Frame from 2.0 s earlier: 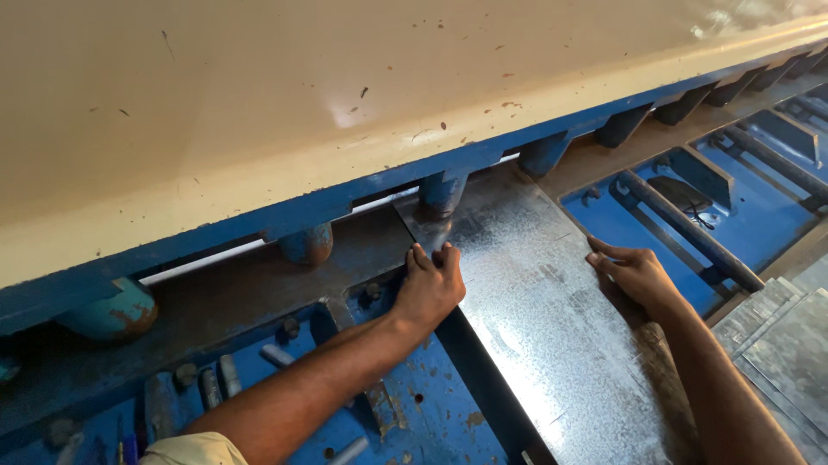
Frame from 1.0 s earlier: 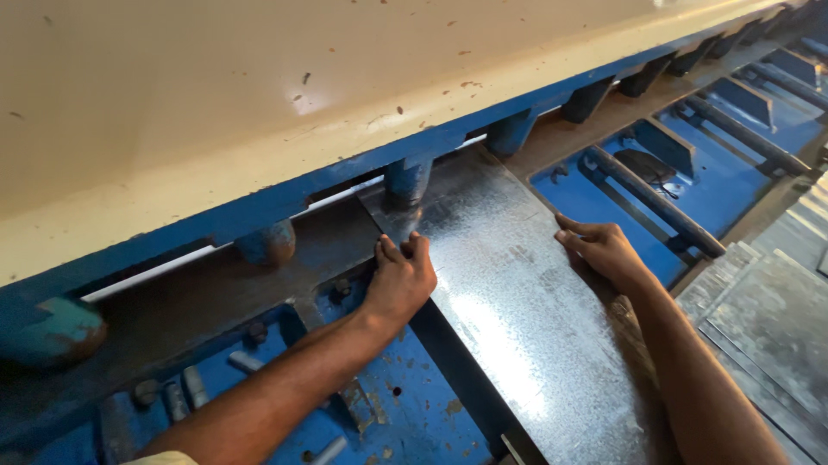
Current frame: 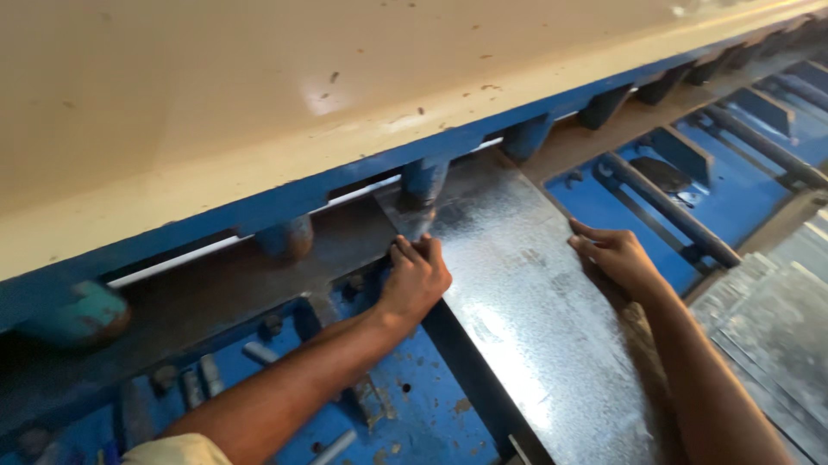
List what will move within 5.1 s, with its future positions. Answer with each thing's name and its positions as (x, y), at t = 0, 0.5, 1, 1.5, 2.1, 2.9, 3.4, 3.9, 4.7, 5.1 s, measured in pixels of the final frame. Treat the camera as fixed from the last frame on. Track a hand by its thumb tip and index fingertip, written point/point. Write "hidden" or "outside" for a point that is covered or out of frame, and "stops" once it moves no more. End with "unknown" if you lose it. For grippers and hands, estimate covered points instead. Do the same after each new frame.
left hand: (421, 256)/(421, 238) (421, 250)/(418, 265) (422, 246)/(423, 262) (446, 275)/(440, 268) (473, 329)/(459, 327) (428, 255)/(422, 251) (416, 249)/(411, 249) stops
right hand: (571, 244)/(573, 226) (572, 238)/(574, 213) (570, 237)/(571, 214) (582, 233)/(590, 211) (638, 314)/(633, 287) (568, 245)/(571, 221) (562, 240)/(566, 219) stops

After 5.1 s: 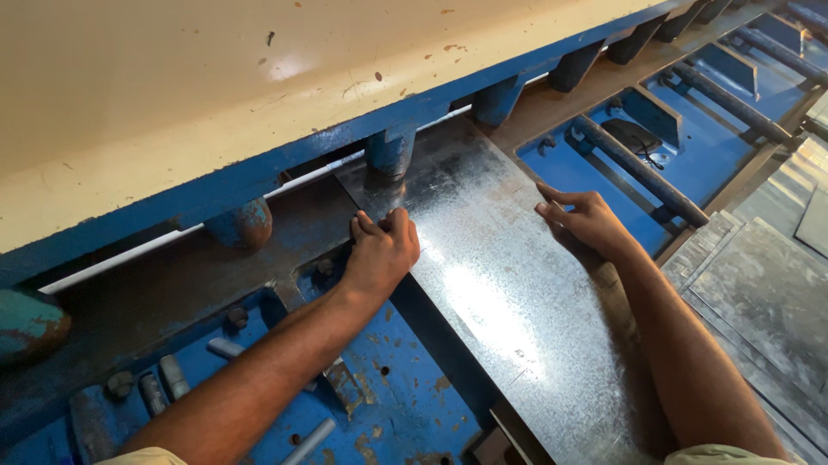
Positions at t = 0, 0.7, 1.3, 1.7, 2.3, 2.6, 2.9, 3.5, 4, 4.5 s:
left hand: (386, 226)/(383, 228) (384, 228)/(383, 222) (382, 226)/(381, 222) (384, 228)/(383, 227) (385, 226)/(382, 220) (391, 229)/(388, 221) (390, 233)/(386, 232) (388, 229)/(389, 237) (392, 228)/(389, 224) (449, 317)/(438, 314)
right hand: (540, 208)/(542, 190) (538, 209)/(539, 188) (538, 211)/(541, 190) (537, 209)/(539, 189) (539, 210)/(540, 190) (537, 212)/(542, 187) (533, 208)/(557, 166) (542, 202)/(560, 174) (575, 227)/(590, 191) (592, 285)/(597, 237)

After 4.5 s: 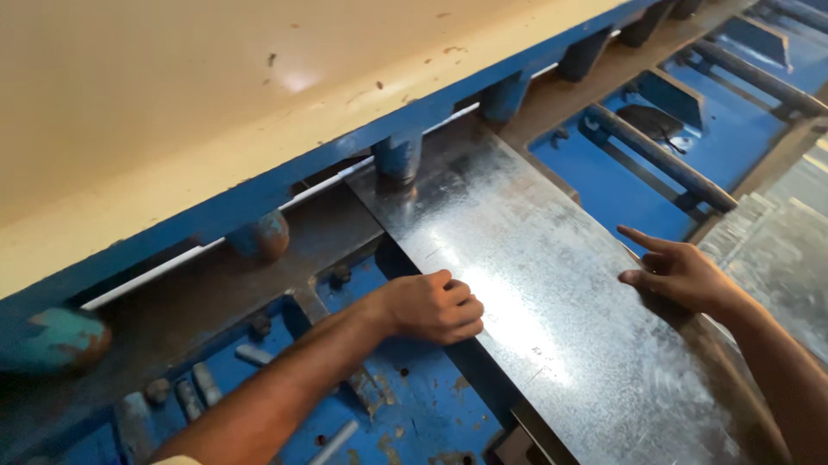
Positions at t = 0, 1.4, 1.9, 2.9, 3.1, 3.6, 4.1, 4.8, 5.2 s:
left hand: (470, 316)/(458, 313) (405, 235)/(399, 235) stops
right hand: (618, 276)/(622, 226) (562, 206)/(564, 185) stops

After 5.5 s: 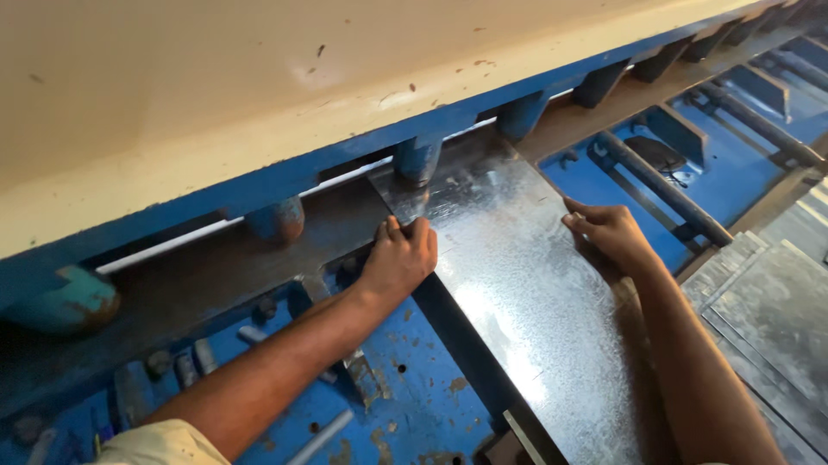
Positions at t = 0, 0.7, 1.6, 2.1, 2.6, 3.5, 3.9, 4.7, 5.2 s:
galvanized metal sheet: (530, 291) (534, 288) (529, 301) (544, 308) (539, 303) (511, 281) (519, 280) (526, 273) (526, 270)
left hand: (413, 237)/(408, 237) (420, 239)/(415, 240) (423, 243)/(419, 251) (445, 268)/(445, 261) (435, 265)/(426, 267) (394, 234)/(395, 228) (400, 241)/(400, 232) (409, 238)/(409, 222) (407, 238)/(409, 222)
right hand: (568, 220)/(570, 201) (565, 223)/(581, 185) (567, 221)/(581, 187) (618, 228)/(623, 209) (593, 245)/(609, 199) (623, 387)/(625, 296) (631, 377)/(638, 296) (640, 370)/(648, 292) (638, 365)/(648, 289)

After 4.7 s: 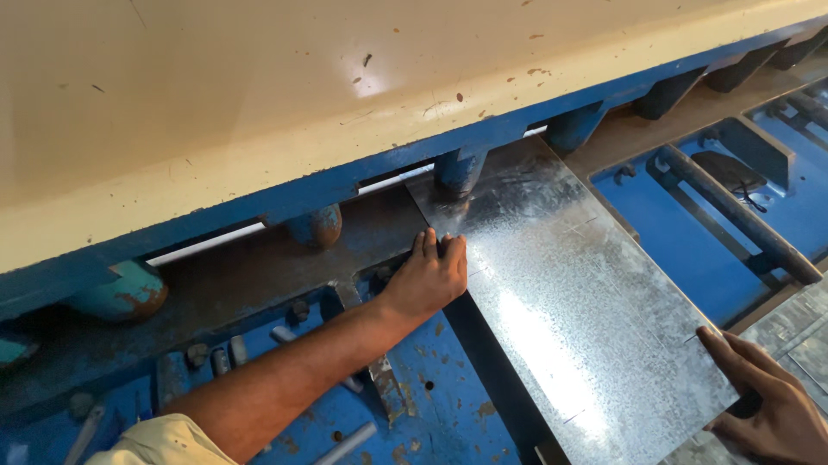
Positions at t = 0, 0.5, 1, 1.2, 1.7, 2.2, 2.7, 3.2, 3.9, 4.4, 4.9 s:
left hand: (445, 253)/(446, 237) (442, 252)/(446, 237) (442, 253)/(446, 237) (438, 253)/(440, 239) (445, 250)/(447, 238) (445, 251)/(449, 236) (445, 256)/(447, 240) (450, 254)/(453, 240) (452, 258)/(453, 248) (459, 254)/(457, 245) (456, 260)/(468, 236)
right hand: (693, 420)/(708, 332) (690, 414)/(708, 329) (690, 417)/(708, 327) (692, 411)/(711, 330) (695, 413)/(710, 330) (693, 415)/(708, 331) (679, 409)/(707, 328) (686, 411)/(710, 334) (698, 412)/(714, 333) (697, 417)/(711, 324) (672, 387)/(680, 304)

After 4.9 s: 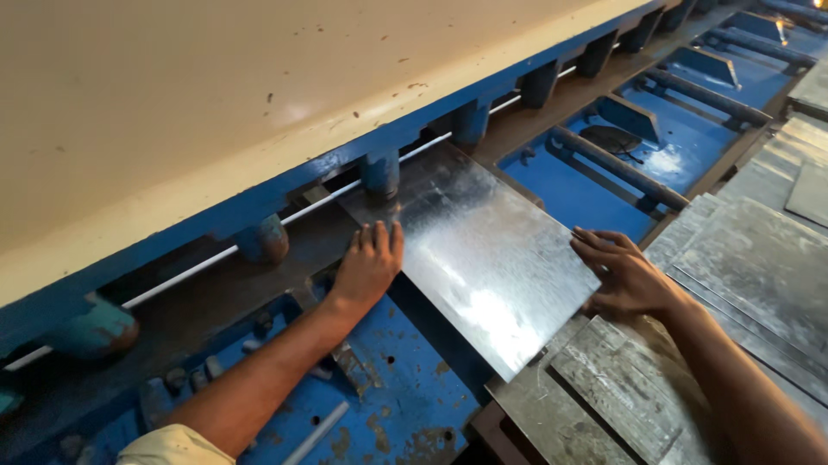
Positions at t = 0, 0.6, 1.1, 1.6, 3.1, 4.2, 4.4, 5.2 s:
galvanized metal sheet: (476, 256) (435, 214) stops
left hand: (386, 247)/(390, 224) (371, 237)/(369, 218) (372, 236)/(370, 224) (372, 237)/(369, 226) (373, 238)/(371, 224) (372, 237)/(368, 223) (373, 239)/(370, 226) (370, 232)/(370, 225)
right hand: (582, 305)/(574, 238) (507, 237)/(509, 182) (501, 240)/(505, 184) stops

